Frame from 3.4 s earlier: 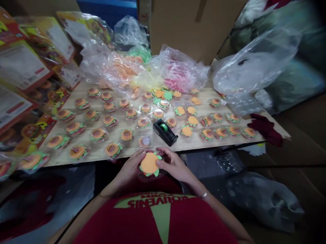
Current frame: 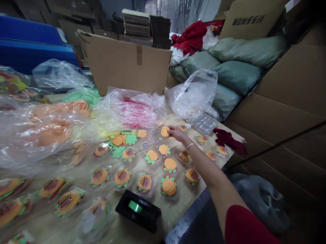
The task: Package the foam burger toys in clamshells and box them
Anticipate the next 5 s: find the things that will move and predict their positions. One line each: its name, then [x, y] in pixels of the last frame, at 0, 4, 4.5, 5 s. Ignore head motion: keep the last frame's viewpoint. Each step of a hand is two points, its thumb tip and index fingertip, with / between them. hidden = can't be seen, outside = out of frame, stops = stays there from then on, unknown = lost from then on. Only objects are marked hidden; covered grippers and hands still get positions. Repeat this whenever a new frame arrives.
orange foam bun disc: [165, 131] [178, 138] stops

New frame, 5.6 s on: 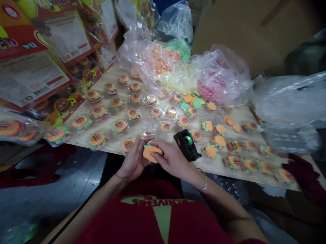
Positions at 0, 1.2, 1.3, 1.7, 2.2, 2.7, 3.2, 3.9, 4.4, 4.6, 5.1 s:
foam burger in clear clamshell: [150, 152] [181, 178] [182, 181] [180, 183] [172, 202] [170, 193] [168, 185] [172, 195] [172, 202] [172, 204] [168, 228]
orange foam bun disc: [152, 154] [180, 176] [182, 179] [180, 181] [173, 200] [168, 198] [167, 189] [170, 199] [172, 208] [170, 210] outside
left hand: [141, 138]/[154, 139] [181, 172]/[180, 163] [183, 174]/[181, 165] [180, 168]/[184, 169] [162, 179]/[171, 174] [161, 188]/[165, 185] [163, 179]/[160, 181] [171, 182]/[172, 181] [168, 197]/[174, 185] [167, 192]/[173, 183] [160, 193]/[174, 187]
right hand: [154, 156]/[148, 146] [193, 180]/[183, 178] unknown

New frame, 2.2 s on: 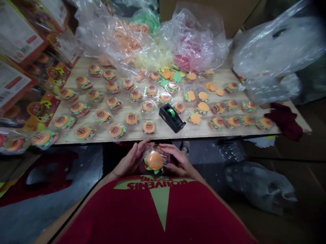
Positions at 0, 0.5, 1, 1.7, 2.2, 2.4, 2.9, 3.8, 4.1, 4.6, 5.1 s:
foam burger in clear clamshell: [154, 161] [155, 157] [154, 153] [153, 157] [152, 160] [151, 161] [146, 176] [144, 182] [144, 181] [148, 173] [150, 171]
orange foam bun disc: [154, 160] [154, 161] [153, 156] [152, 159] [152, 164] [151, 166] [144, 188] hidden hidden [146, 183] [149, 172]
left hand: [141, 146]/[153, 143] [146, 156]/[149, 152] [148, 149]/[147, 152] [149, 147]/[153, 147] [147, 157]/[154, 149] [144, 153]/[153, 147] [135, 153]/[152, 149] [134, 163]/[150, 153] [134, 165]/[149, 154] [139, 169]/[150, 155] [144, 162]/[151, 155]
right hand: [167, 167]/[161, 149] [166, 160]/[157, 149] [163, 150]/[158, 149] [161, 157]/[158, 149] [161, 161]/[164, 155] [160, 159]/[164, 154] [158, 181]/[159, 177] [159, 201]/[161, 173] [152, 197]/[155, 166] [162, 194]/[159, 181] [163, 164]/[163, 164]

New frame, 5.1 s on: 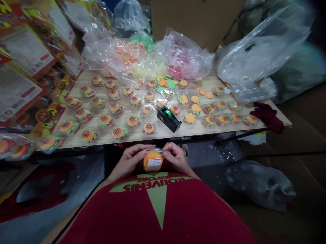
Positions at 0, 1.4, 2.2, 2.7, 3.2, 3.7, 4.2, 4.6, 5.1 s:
foam burger in clear clamshell: [153, 160] [150, 159] [146, 155] [140, 153] [148, 156] [150, 157] [150, 155] [144, 155] [143, 154]
left hand: [148, 152]/[153, 147] [154, 143]/[156, 145] [143, 145]/[142, 145] [146, 140]/[146, 140] [152, 145]/[152, 147] [146, 151]/[146, 152] [146, 145]/[145, 148] [148, 144]/[146, 148] [150, 139]/[147, 143]
right hand: [164, 152]/[164, 154] [157, 153]/[152, 153] [153, 146]/[153, 149] [148, 144]/[150, 147] [152, 145]/[153, 146] [159, 149]/[161, 151] [155, 144]/[157, 147] [151, 149]/[152, 152] [148, 143]/[153, 147]

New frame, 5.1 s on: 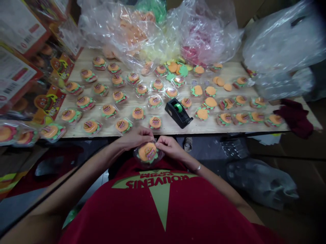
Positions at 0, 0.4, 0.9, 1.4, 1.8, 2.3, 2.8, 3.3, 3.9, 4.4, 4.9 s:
foam burger in clear clamshell: [148, 153] [151, 155] [154, 158] [153, 160] [156, 160] [157, 163] [158, 161] [158, 160] [151, 153] [152, 142] [152, 134]
left hand: [157, 138]/[153, 141] [147, 147]/[148, 146] [144, 153]/[145, 151] [150, 149]/[146, 154] [155, 149]/[150, 155] [156, 154]/[156, 159] [157, 150]/[155, 155] [159, 149]/[155, 154] [152, 141]/[151, 146] [151, 130]/[155, 132] [147, 122]/[152, 122]
right hand: [154, 142]/[159, 146] [159, 146]/[161, 151] [163, 150]/[164, 155] [162, 149]/[155, 146] [162, 147]/[158, 149] [159, 152]/[160, 155] [163, 149]/[161, 153] [162, 149]/[160, 152] [160, 147]/[159, 147] [163, 141]/[164, 143] [160, 140]/[162, 143]

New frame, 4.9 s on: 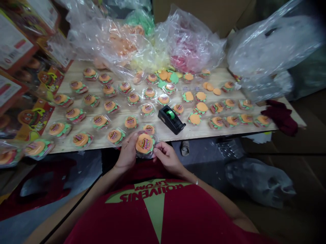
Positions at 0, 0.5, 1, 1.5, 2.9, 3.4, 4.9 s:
foam burger in clear clamshell: [145, 145] [146, 146] [149, 144] [153, 146] [156, 166] [158, 168] [158, 168]
left hand: [139, 133]/[144, 132] [136, 138]/[141, 135] [142, 133]/[149, 133] [145, 136]/[150, 132] [155, 155]/[155, 159] [153, 159]/[157, 160] [153, 161]/[150, 165]
right hand: [153, 151]/[155, 153] [153, 153]/[156, 154] [157, 150]/[159, 153] [165, 155]/[163, 142] [158, 162]/[156, 158] [164, 158]/[158, 158] [159, 158]/[159, 161]

